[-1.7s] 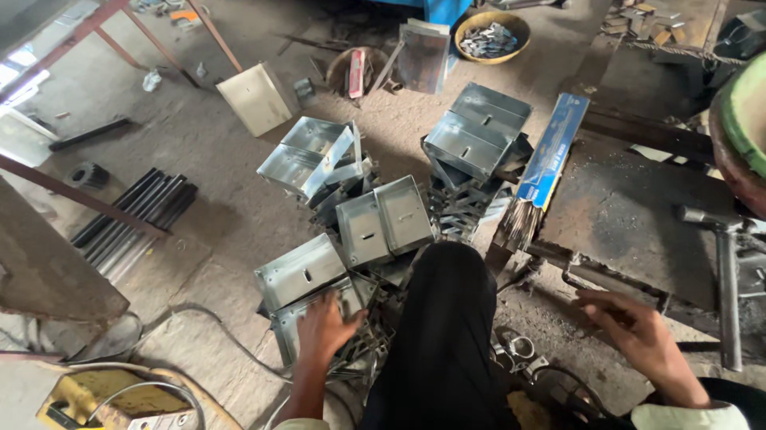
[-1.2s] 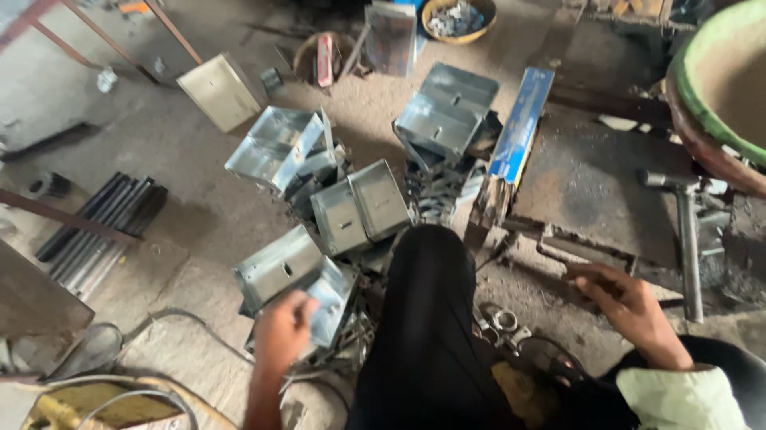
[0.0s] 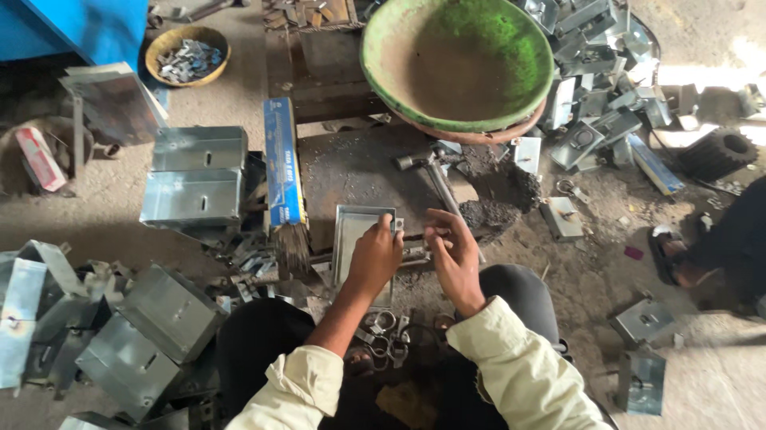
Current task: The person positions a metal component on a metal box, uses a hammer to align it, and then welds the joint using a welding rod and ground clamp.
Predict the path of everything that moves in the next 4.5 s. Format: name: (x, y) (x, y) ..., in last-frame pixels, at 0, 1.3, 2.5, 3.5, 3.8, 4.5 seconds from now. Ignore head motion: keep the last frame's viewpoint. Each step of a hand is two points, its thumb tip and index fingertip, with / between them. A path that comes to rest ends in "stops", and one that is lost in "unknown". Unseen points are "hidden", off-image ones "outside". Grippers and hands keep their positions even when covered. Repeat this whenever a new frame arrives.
galvanized metal box with slot: (363, 242) (388, 243) (385, 251) (366, 246) stops
green plastic basin: (456, 62) (656, 294) hidden hidden hidden hidden
steel ring latch: hidden hidden (501, 98) (384, 284) (355, 267) (362, 253)
left hand: (399, 233)/(390, 220) (364, 256)/(343, 244) (356, 256)/(334, 232) (386, 276)/(385, 250) (349, 262)/(344, 250) (372, 285)/(375, 264)
right hand: (427, 231)/(429, 213) (643, 344)/(645, 345) (487, 119)/(502, 94) (381, 278)/(380, 235) (372, 297)/(370, 273) (379, 257)/(375, 239)

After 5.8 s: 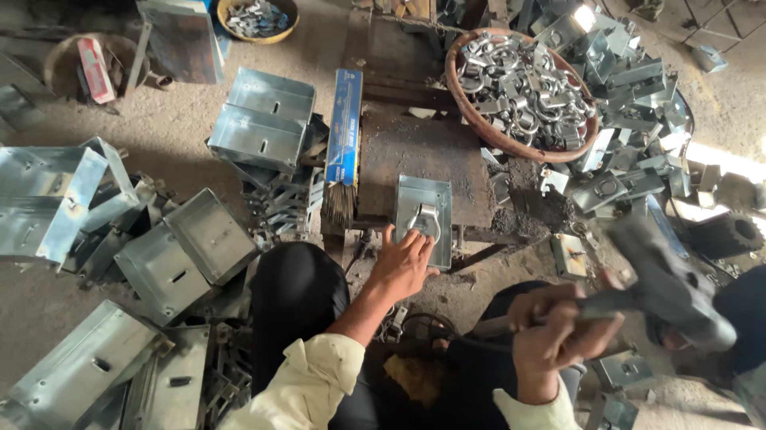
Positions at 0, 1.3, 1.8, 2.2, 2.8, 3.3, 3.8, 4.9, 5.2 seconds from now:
galvanized metal box with slot: (424, 222) (411, 158) (408, 159) (404, 156) (406, 151) (398, 163) (417, 179) stops
metal-handled hammer: (622, 299) (505, 185) (441, 191) (442, 179) (445, 164) (469, 194) stops
left hand: (438, 265)/(430, 234) (418, 106)/(401, 121) (414, 107)/(404, 131) (411, 108)/(407, 127) (409, 110)/(401, 131) (395, 119)/(387, 132) (394, 198)/(387, 208) (423, 160)/(421, 156) (414, 157)/(416, 157)
right hand: (565, 302)/(591, 281) (477, 218)/(498, 193) (449, 208)/(455, 185) (445, 205)/(447, 182) (450, 188)/(454, 167) (478, 200)/(479, 182) (609, 392)/(604, 384) (527, 284)/(604, 276) (527, 287)/(592, 268)

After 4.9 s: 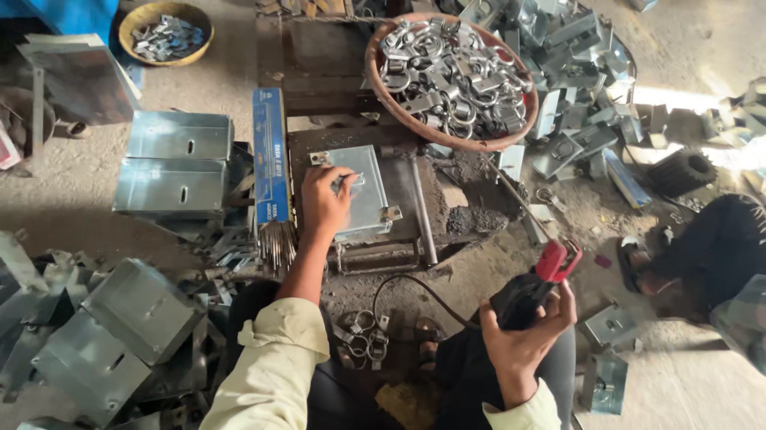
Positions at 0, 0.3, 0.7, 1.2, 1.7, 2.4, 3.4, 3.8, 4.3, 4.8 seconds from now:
red and black welding electrode holder with rod: (539, 281) (532, 269) (535, 270) (463, 279) (458, 273) (453, 269) (461, 272) (451, 270) stops
left hand: (355, 177)/(352, 174) (346, 175)/(347, 174) (345, 174)/(348, 170) (347, 171)/(347, 170) (348, 170)/(347, 169) (347, 168)/(347, 166) (346, 167)/(347, 167) (346, 168)/(347, 168) (343, 172)/(351, 167) (336, 174)/(345, 167)
right hand: (490, 299)/(568, 281) (493, 295)/(556, 266) (493, 292)/(557, 268) (428, 309)/(481, 275) (423, 305)/(474, 269) (419, 303)/(467, 266) (421, 301)/(474, 266) (418, 302)/(467, 265) stops

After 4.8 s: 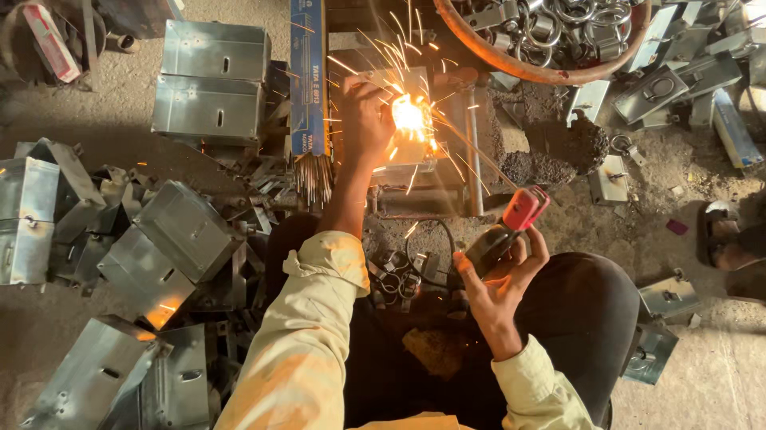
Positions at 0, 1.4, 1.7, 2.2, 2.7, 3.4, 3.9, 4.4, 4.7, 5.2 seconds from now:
galvanized metal box with slot: (400, 122) (400, 121) (398, 125) (404, 117) (400, 133) (417, 185) (400, 190) (414, 194) (419, 184) (412, 146)
steel ring latch: hidden hidden hidden hidden hidden (407, 207) (390, 215) (403, 213) (407, 189) hidden
red and black welding electrode holder with rod: (506, 231) (571, 234) (686, 302) (621, 326) (642, 386) (642, 386) (642, 386) (642, 386) (642, 386) (602, 320)
left hand: (383, 105)/(394, 96) (391, 103)/(394, 93) (396, 104)/(397, 97) (412, 144)/(355, 116) (429, 171)/(350, 142) (347, 227)/(390, 205) (346, 227)/(380, 228) (348, 226)/(391, 221) (357, 212)/(408, 215) (364, 183)/(356, 102)
right hand: (460, 258)/(524, 225) (509, 255)/(582, 237) (715, 321)/(687, 292) (626, 318)/(616, 322) (519, 234)/(510, 217) (378, 292)/(394, 236) (378, 286)/(385, 236) (383, 277)/(387, 240) (414, 277)/(424, 249) (607, 330)/(561, 337)

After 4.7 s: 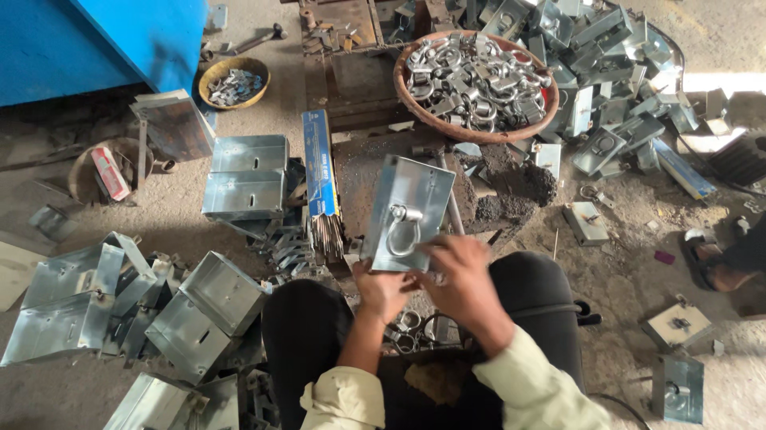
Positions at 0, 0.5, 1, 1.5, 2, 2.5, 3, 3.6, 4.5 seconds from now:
galvanized metal box with slot: (409, 215) (401, 194) (394, 187) stops
red and black welding electrode holder with rod: (589, 317) (595, 323) (613, 251) (468, 222) (470, 217) (495, 228) (491, 227) (497, 227) (521, 221)
left hand: (367, 250)/(408, 249) (371, 232)/(358, 174) (368, 231)/(351, 201) (346, 231)/(338, 219) (348, 230)/(340, 217) (346, 229)/(339, 219) (350, 221)/(343, 212) (339, 224)/(333, 212) (334, 223)/(328, 214)
right hand: (415, 277)/(418, 252) (606, 336)/(570, 353) (649, 249)/(621, 235) (450, 249)/(487, 218) (450, 246)/(486, 211) (466, 260)/(510, 228) (461, 260)/(501, 227) (471, 259)/(509, 225) (490, 249)/(533, 218)

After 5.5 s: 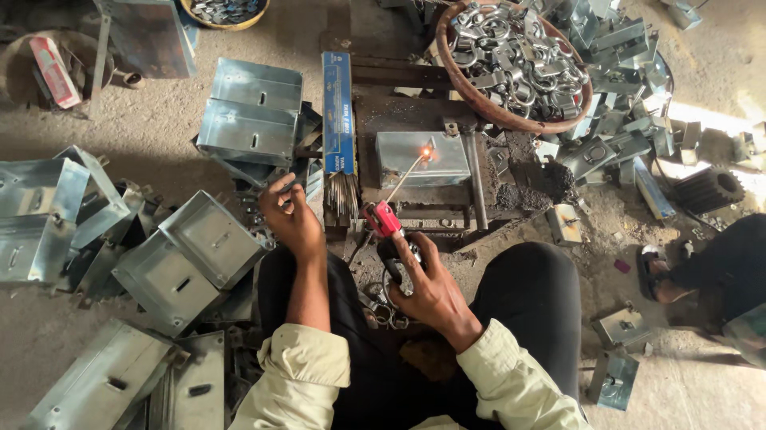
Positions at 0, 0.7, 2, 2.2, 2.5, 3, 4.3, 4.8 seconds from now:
galvanized metal box with slot: (421, 159) (421, 159) (421, 159) (421, 159) (421, 159) (421, 159) (417, 156) (592, 204)
red and black welding electrode holder with rod: (390, 236) (392, 229) (411, 229) (404, 231) (392, 232) (389, 233) (569, 326) hidden
left hand: (298, 186)/(291, 178) (290, 187)/(284, 181) (291, 190)/(290, 182) (290, 191)/(289, 182) (291, 190)/(288, 182) (290, 190)/(288, 182) (392, 166)/(364, 154) (575, 265)/(547, 255)
right hand: (393, 287)/(397, 232) (391, 284)/(400, 220) (405, 272)/(425, 221) (399, 275)/(415, 224) (395, 278)/(401, 226) (393, 280)/(398, 228) (628, 319)/(617, 309) (557, 277)/(561, 258)

